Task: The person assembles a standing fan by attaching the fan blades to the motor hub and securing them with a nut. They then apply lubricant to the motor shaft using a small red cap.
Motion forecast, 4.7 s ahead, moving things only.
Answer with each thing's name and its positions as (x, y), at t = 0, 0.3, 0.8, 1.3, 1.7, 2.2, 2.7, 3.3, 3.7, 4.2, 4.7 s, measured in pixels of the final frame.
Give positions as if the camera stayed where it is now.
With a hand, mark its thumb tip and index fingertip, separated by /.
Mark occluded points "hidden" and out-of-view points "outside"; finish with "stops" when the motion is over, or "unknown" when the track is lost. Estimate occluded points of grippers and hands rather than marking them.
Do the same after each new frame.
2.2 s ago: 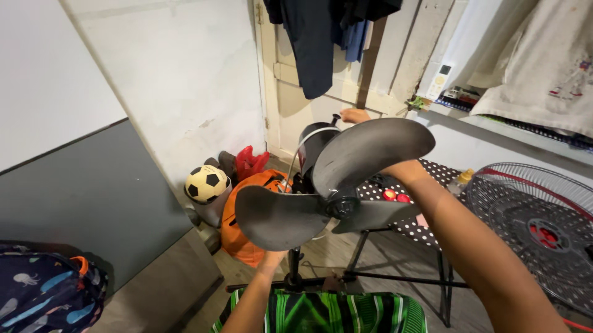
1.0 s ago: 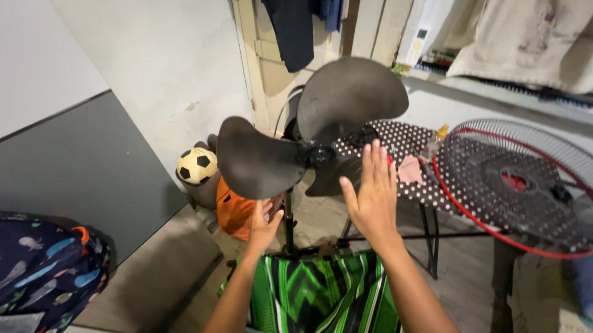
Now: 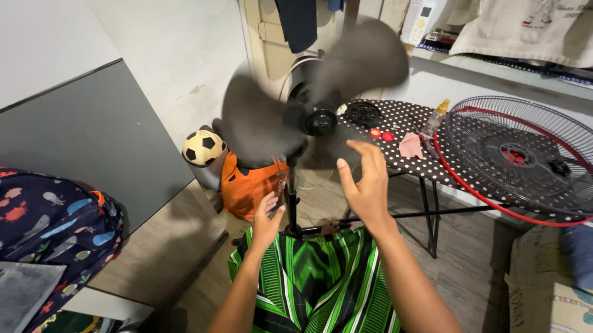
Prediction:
gray three-blade fan propeller: (318, 120) (319, 122) (315, 123) (316, 123) (314, 121) (313, 122) (318, 121) (315, 126) (314, 119) (316, 131) (308, 111)
black fan motor on stand: (309, 85) (309, 85) (309, 85) (309, 85) (309, 85) (309, 85) (309, 85) (309, 85) (291, 105) (301, 96) (311, 88)
black blade nut: (322, 122) (322, 122) (317, 126) (320, 126) (317, 125) (317, 125) (317, 125) (317, 125) (317, 125) (317, 125) (310, 112)
left hand: (283, 208)/(273, 192) (283, 206)/(276, 192) (283, 203)/(277, 191) (280, 202)/(274, 190) (282, 200)/(276, 187) (283, 199)/(279, 186) (281, 170)/(273, 160) (282, 174)/(278, 170) (287, 151)/(280, 144) (290, 157)/(281, 148) (291, 156)/(280, 145)
right hand: (342, 162)/(351, 143) (352, 151)/(364, 120) (329, 144)/(334, 117) (315, 139)/(328, 126) (325, 123)/(320, 139) (338, 139)/(344, 130) (342, 140)/(355, 131) (349, 135)/(354, 132) (354, 119)/(359, 110) (330, 165)/(324, 157) (320, 123)/(314, 137)

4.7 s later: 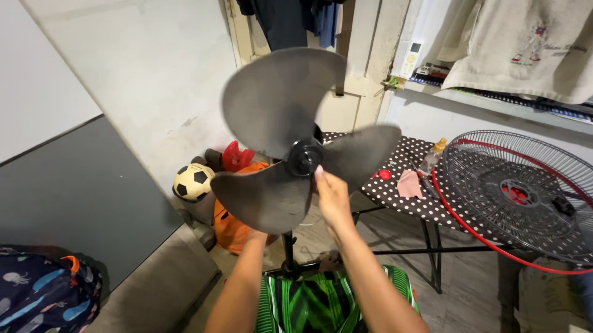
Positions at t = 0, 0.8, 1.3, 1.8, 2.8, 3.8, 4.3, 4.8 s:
gray three-blade fan propeller: (304, 157) (291, 152) (293, 147) (294, 153) (290, 145) (295, 148) (298, 151) (289, 143)
black fan motor on stand: (308, 139) (271, 131) (268, 137) stops
left hand: (286, 198)/(275, 186) (293, 196)/(282, 181) (280, 247)/(259, 223) (271, 253)/(259, 237) (275, 231)/(272, 223) (272, 224)/(270, 211) (251, 247)/(244, 227) (254, 238)/(249, 220)
right hand: (317, 171)/(311, 184) (309, 174)/(333, 148) (301, 181)/(335, 150) (309, 194)/(297, 190) (341, 186)/(349, 174) (327, 137)/(304, 111) (305, 288)/(294, 293) (304, 229)/(296, 225)

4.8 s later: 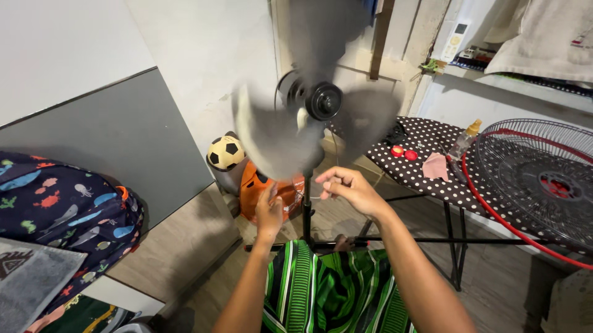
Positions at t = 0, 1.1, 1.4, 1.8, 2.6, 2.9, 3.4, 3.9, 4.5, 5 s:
gray three-blade fan propeller: (320, 102) (323, 100) (325, 102) (318, 106) (319, 103) (323, 102) (325, 103) (330, 102) (333, 98) (335, 100)
black blade nut: (325, 102) (325, 102) (325, 102) (325, 102) (325, 103) (329, 102) (333, 104) (335, 102) (342, 98) (347, 100)
left hand: (278, 197)/(274, 181) (286, 192)/(283, 181) (286, 191)/(283, 179) (285, 191)/(282, 183) (287, 165)/(283, 152) (291, 152)/(287, 136) (290, 109)/(297, 83) (296, 111)/(301, 75) (300, 115)/(299, 72) (298, 105)/(302, 83)
right hand: (326, 184)/(318, 181) (356, 137)/(358, 115) (360, 115)/(347, 83) (338, 191)/(322, 180) (329, 118)/(333, 92) (324, 111)/(335, 93) (335, 120)/(344, 106) (335, 125)/(343, 149) (348, 113)/(348, 89) (348, 115)/(356, 96)

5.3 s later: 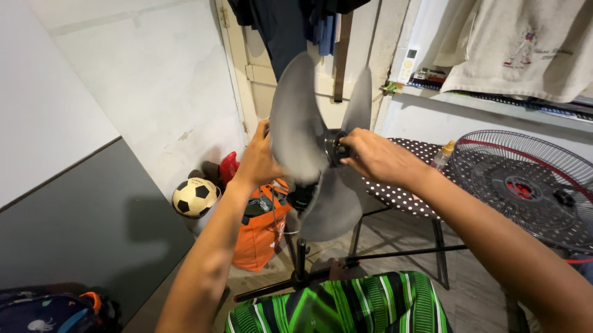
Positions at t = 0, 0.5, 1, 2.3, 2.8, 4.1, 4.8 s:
black blade nut: (342, 148) (343, 150) (343, 150) (343, 145) (352, 139) (354, 142) (348, 145)
left hand: (294, 163)/(290, 130) (290, 155)/(282, 120) (275, 119)/(271, 119) (283, 123)/(282, 122) (284, 121)/(278, 124) stops
right hand: (344, 163)/(347, 142) (371, 131)/(373, 164) (386, 137)/(378, 165) (349, 160)/(346, 145) (353, 151)/(355, 129) (341, 158)/(339, 127) (340, 127)/(342, 146)

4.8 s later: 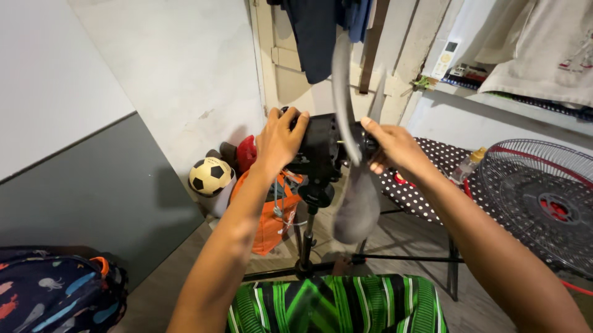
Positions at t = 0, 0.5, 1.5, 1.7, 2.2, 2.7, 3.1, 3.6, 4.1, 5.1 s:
right hand: (363, 124)/(364, 144) (360, 159)/(355, 128) (396, 162)/(409, 179) (393, 166)/(399, 172) (384, 156)/(385, 158) (376, 150)/(376, 133) (359, 159)/(357, 117) (362, 162)/(347, 126) (353, 159)/(351, 121) (365, 168)/(353, 126)

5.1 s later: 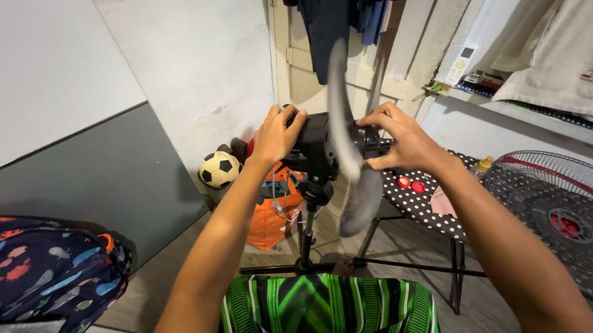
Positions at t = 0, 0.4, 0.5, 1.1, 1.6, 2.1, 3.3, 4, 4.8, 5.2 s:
gray three-blade fan propeller: (356, 142) (347, 138) (345, 135) (342, 135) (337, 136) (338, 135) (346, 133) stops
black fan motor on stand: (311, 143) (303, 142) (302, 139) (287, 136) stops
black blade nut: (372, 142) (365, 139) (362, 136) (354, 134) (346, 135) (350, 135) (353, 131) stops
left hand: (303, 113)/(298, 115) (301, 112)/(294, 115) (299, 112)/(294, 112) (325, 156)/(314, 163) (318, 147)/(313, 149) (314, 150)/(309, 152) (325, 156)/(316, 159) (326, 154)/(318, 156) stops
right hand: (367, 166)/(358, 124) (363, 167)/(371, 123) (370, 157)/(371, 134) (350, 132)/(364, 133) (343, 143)/(358, 134) (343, 147)/(358, 133) (351, 137)/(360, 120) (357, 126)/(364, 120) (360, 132)/(373, 142) (372, 129)/(369, 124)

